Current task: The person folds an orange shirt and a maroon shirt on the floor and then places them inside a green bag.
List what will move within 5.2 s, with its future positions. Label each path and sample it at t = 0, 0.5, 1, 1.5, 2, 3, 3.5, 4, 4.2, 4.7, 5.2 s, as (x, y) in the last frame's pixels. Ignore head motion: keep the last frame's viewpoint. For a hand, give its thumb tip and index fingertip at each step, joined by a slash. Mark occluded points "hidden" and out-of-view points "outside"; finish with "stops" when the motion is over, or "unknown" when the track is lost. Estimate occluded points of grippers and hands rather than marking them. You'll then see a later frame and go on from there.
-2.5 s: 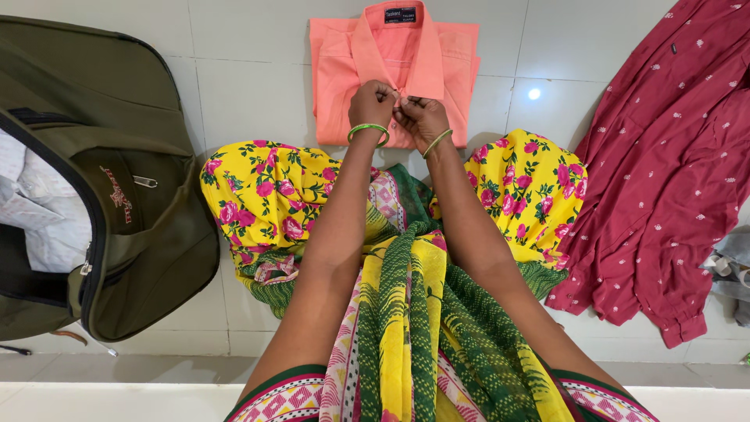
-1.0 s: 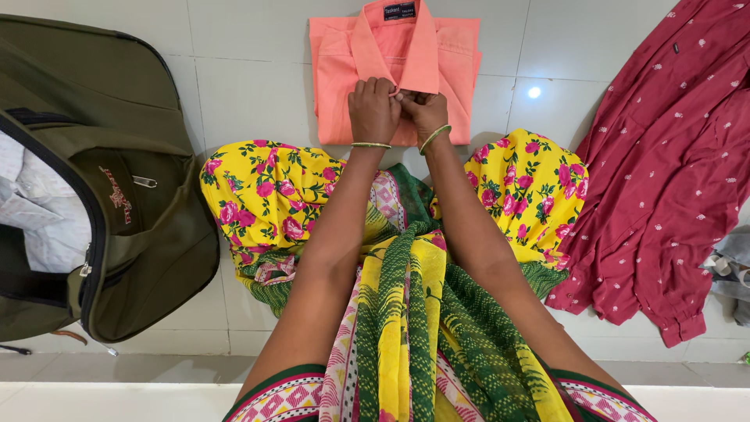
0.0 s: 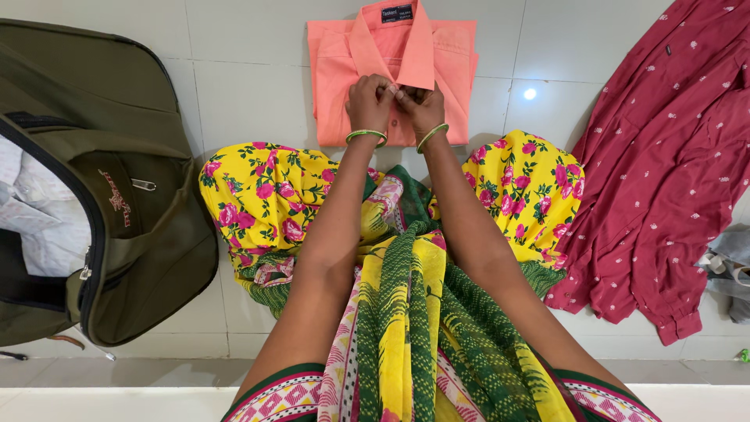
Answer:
orange shirt: (391, 79) (395, 74) (383, 76) (384, 84) (382, 89) (379, 87) (377, 87) (381, 91) (382, 89) (387, 97) (390, 94)
left hand: (394, 88)/(390, 88) (363, 87)/(339, 65) (359, 85)/(341, 63) (357, 75)/(348, 82) (342, 77)/(326, 45) (313, 48)/(304, 55) (306, 45)/(299, 43) (308, 43)/(299, 34) (301, 44)/(282, 31) (328, 69)/(311, 32) (363, 89)/(342, 47)
right hand: (399, 92)/(405, 85) (446, 90)/(456, 69) (384, 88)/(392, 73) (386, 90)/(390, 79) (423, 83)/(444, 45) (449, 71)/(455, 53) (450, 70)/(452, 46) (451, 81)/(452, 45) (451, 80)/(456, 45) (438, 88)/(465, 50) (418, 104)/(439, 63)

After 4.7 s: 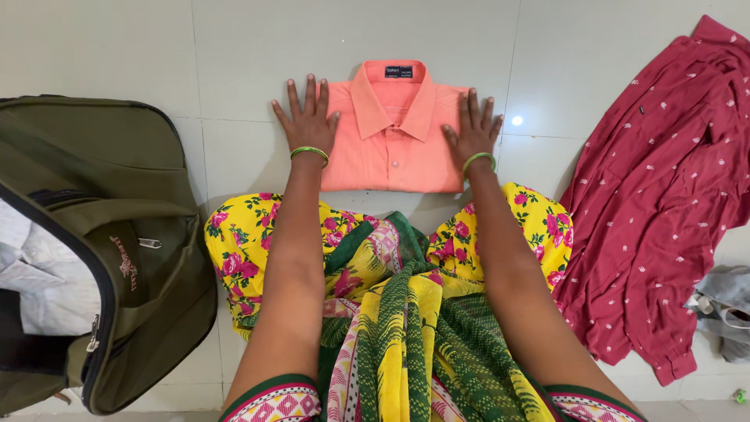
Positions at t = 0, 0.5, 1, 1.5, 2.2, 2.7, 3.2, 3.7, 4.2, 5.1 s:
orange shirt: (393, 134) (395, 131) (398, 125) (400, 119) (404, 120) (401, 126) (396, 134) (396, 134) (391, 132) (406, 140)
left hand: (338, 111)/(322, 79) (371, 129)/(352, 92) (316, 123)/(280, 97) (376, 151)/(355, 115) (383, 157)/(363, 118) (378, 189)/(382, 148) (355, 168)/(343, 134) (341, 181)/(317, 149) (369, 115)/(356, 82) (335, 124)/(309, 94)
right hand: (440, 126)/(464, 92) (422, 140)/(441, 103) (462, 137)/(497, 112) (411, 159)/(433, 121) (425, 155)/(451, 122) (421, 176)/(448, 133) (415, 180)/(424, 146) (428, 181)/(450, 147) (411, 119)/(429, 83) (453, 144)/(485, 122)

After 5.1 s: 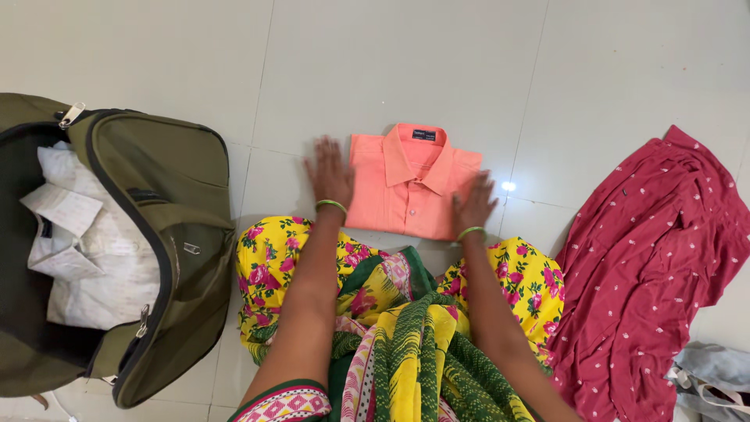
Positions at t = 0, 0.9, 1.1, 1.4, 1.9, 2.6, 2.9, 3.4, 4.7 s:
orange shirt: (414, 185) (414, 185) (420, 188) (421, 201) (421, 217) (355, 207) (286, 183) (8, 226) (67, 220)
left hand: (355, 168)/(335, 142) (355, 187)/(335, 167) (370, 196)/(348, 177) (377, 203)/(358, 195) (391, 228)/(387, 215) (330, 250)/(323, 233) (267, 275)/(254, 256) (12, 312)/outside (120, 265)/(17, 263)
right hand: (456, 192)/(485, 174) (471, 202)/(505, 193) (459, 212)/(485, 198) (470, 212)/(500, 204) (450, 216)/(460, 210) (380, 189)/(391, 177) (313, 154)/(325, 140) (19, 158)/outside (71, 197)/(23, 181)

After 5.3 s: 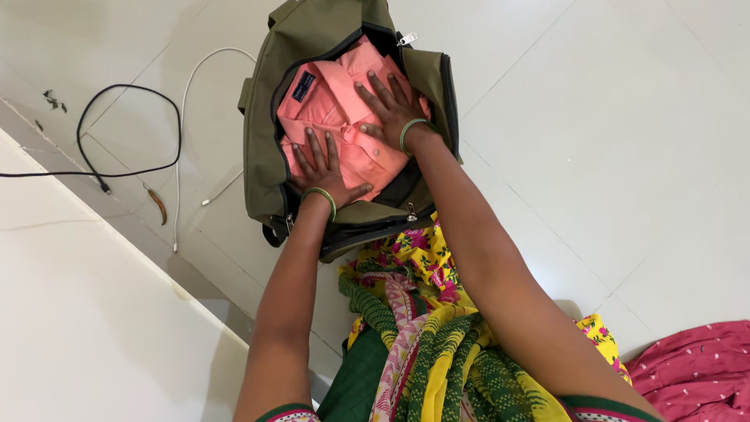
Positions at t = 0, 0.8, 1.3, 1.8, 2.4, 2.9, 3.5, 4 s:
orange shirt: (348, 123) (342, 133) (342, 130) (331, 145) (338, 147) (343, 152) (329, 135) (317, 129)
maroon patterned shirt: (696, 375) (696, 375) (696, 375) (696, 375) (696, 375) (696, 375) (696, 375) outside
left hand: (373, 191)/(329, 132) (371, 197)/(327, 141) (367, 188)/(325, 138) (364, 220)/(332, 150) (367, 221)/(336, 155) (366, 213)/(330, 154) (337, 196)/(320, 143) (317, 177)/(314, 140)
right hand: (361, 131)/(359, 86) (364, 119)/(364, 87) (358, 127)/(365, 83) (360, 205)/(377, 136) (365, 217)/(382, 147) (378, 216)/(386, 179) (573, 315)/(590, 308) outside

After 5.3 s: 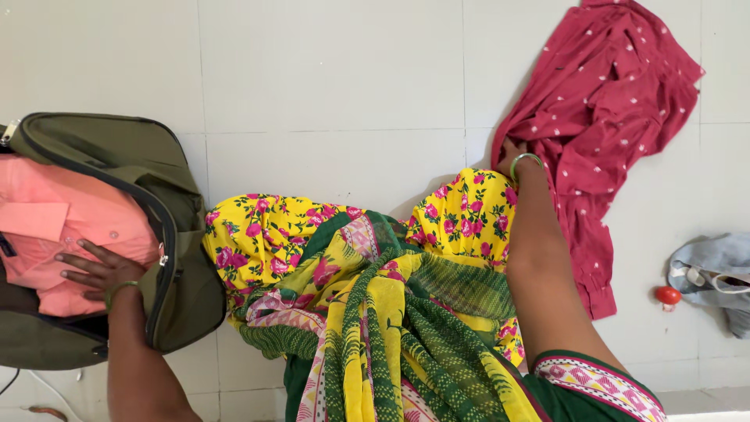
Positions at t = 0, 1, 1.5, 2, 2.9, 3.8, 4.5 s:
orange shirt: (70, 232) (73, 235) (66, 242) (43, 268) stops
maroon patterned shirt: (595, 129) (514, 102) (411, 125) (354, 171) (365, 179) (385, 167) (365, 207)
left hand: (155, 250)/(74, 244) (139, 250)/(78, 242) (139, 253)/(79, 242) (98, 278)/(41, 256) (273, 191)/(256, 173) (299, 180)/(285, 183) (281, 157)/(290, 147)
right hand: (497, 169)/(502, 136) (447, 164)/(443, 137) (412, 189)/(398, 175) (441, 192)/(435, 188) (392, 228)/(381, 207) (390, 225)/(388, 207) (439, 178)/(443, 173)

